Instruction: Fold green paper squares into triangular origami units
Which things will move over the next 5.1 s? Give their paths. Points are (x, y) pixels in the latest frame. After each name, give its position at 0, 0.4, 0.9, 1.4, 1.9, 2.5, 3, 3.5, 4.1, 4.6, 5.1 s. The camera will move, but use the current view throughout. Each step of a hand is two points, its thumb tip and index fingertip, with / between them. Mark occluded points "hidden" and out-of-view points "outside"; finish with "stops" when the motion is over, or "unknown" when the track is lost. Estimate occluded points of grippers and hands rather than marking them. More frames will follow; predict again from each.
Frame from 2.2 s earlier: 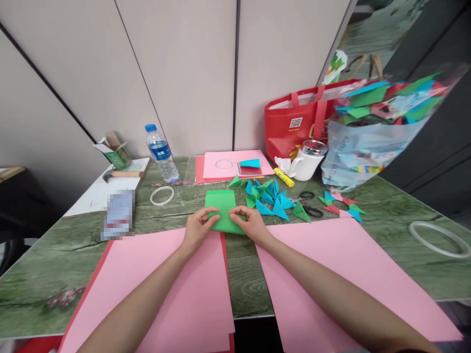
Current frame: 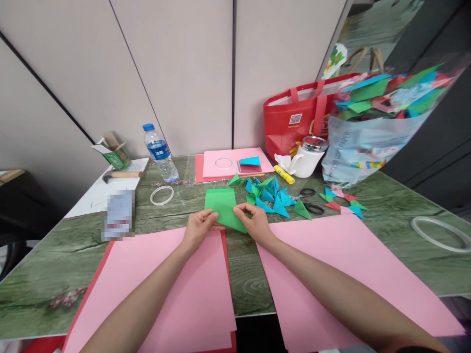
green paper square: (229, 218) (228, 225) (228, 216) (229, 215) (227, 214) (225, 209) (228, 212) (221, 208) (228, 213) (227, 209) (223, 216)
left hand: (221, 214)/(223, 214) (225, 222)/(229, 214) (219, 216)/(222, 210) (219, 215)/(222, 209) (218, 214)/(220, 208) (215, 212)/(216, 204) (218, 214)/(220, 206) (214, 209)/(204, 193) (232, 231)/(230, 207) (226, 221)/(224, 203) (219, 214)/(220, 209)
right hand: (236, 209)/(234, 213) (231, 216)/(230, 219) (228, 224)/(230, 207) (228, 223)/(231, 218) (228, 221)/(232, 216) (230, 219)/(233, 207) (227, 221)/(230, 211) (236, 207)/(237, 206) (234, 211)/(236, 194) (231, 215)/(233, 194) (230, 219)/(227, 210)

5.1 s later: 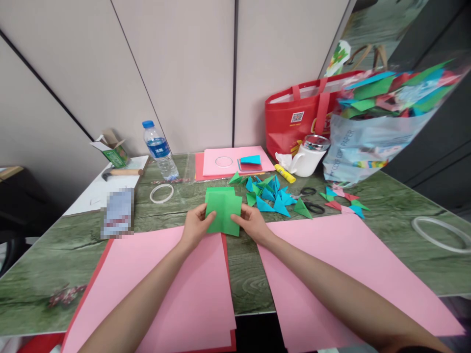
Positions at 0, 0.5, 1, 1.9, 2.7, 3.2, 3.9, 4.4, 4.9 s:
left hand: (219, 213)/(220, 208) (217, 212)/(217, 207) (216, 208)/(221, 203) (216, 210)/(214, 213) (221, 215)/(220, 209) (221, 214)/(218, 212) (225, 217)/(221, 216) stops
right hand: (231, 217)/(227, 209) (237, 212)/(233, 195) (232, 214)/(231, 213) (228, 221)/(227, 214) (230, 217)/(230, 209) (231, 216)/(229, 210) (230, 217)/(229, 213) (230, 217)/(230, 213) (231, 217)/(233, 211)

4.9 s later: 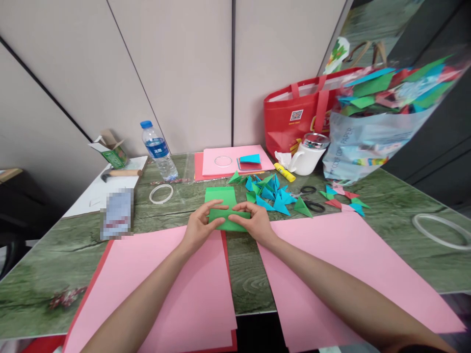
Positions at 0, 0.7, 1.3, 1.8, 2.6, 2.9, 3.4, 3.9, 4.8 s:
green paper square: (227, 220) (228, 221) (231, 217) (231, 217) (227, 213) (227, 213) (220, 211) (222, 211) (223, 213)
left hand: (226, 220)/(224, 202) (224, 219)/(226, 211) (222, 217)/(226, 211) (222, 217)/(225, 210) (217, 213)/(218, 206) (217, 213)/(218, 207) (214, 210)/(216, 204) (221, 217)/(218, 205) (227, 223)/(227, 218)
right hand: (230, 217)/(233, 211) (231, 215)/(236, 211) (228, 225)/(236, 202) (227, 226)/(232, 207) (228, 223)/(229, 212) (229, 224)/(229, 217) (231, 217)/(236, 208) (232, 217)/(233, 200) (237, 208)/(237, 211)

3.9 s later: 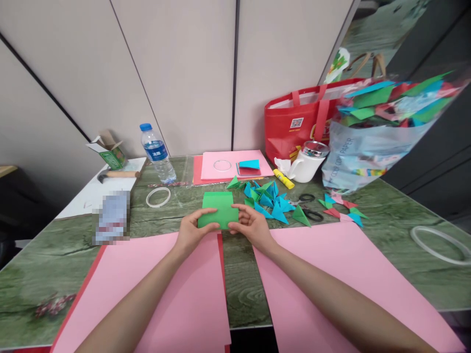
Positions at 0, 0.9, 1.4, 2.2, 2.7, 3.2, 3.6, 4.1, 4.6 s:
left hand: (219, 224)/(216, 211) (225, 230)/(224, 226) (231, 234)/(226, 215) (227, 233)/(225, 220) (226, 228)/(219, 206) (218, 221)/(213, 207) (211, 214)/(206, 203) (213, 215)/(207, 200) (216, 220)/(200, 193)
right hand: (230, 226)/(232, 207) (235, 215)/(235, 219) (242, 211)/(240, 211) (238, 212)/(237, 212) (243, 210)/(241, 207) (235, 220)/(234, 201) (233, 222)/(230, 205) (227, 232)/(221, 221) (232, 217)/(231, 204)

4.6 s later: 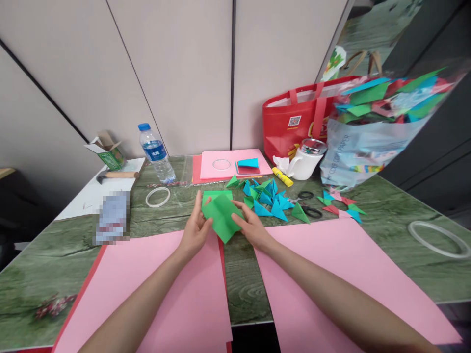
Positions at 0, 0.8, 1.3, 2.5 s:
left hand: (215, 218)/(199, 192) (226, 241)/(230, 233) (223, 224)/(199, 193) (222, 225)/(221, 220)
right hand: (232, 215)/(230, 203) (237, 211)/(234, 204) (226, 234)/(225, 213) (225, 232)/(227, 221)

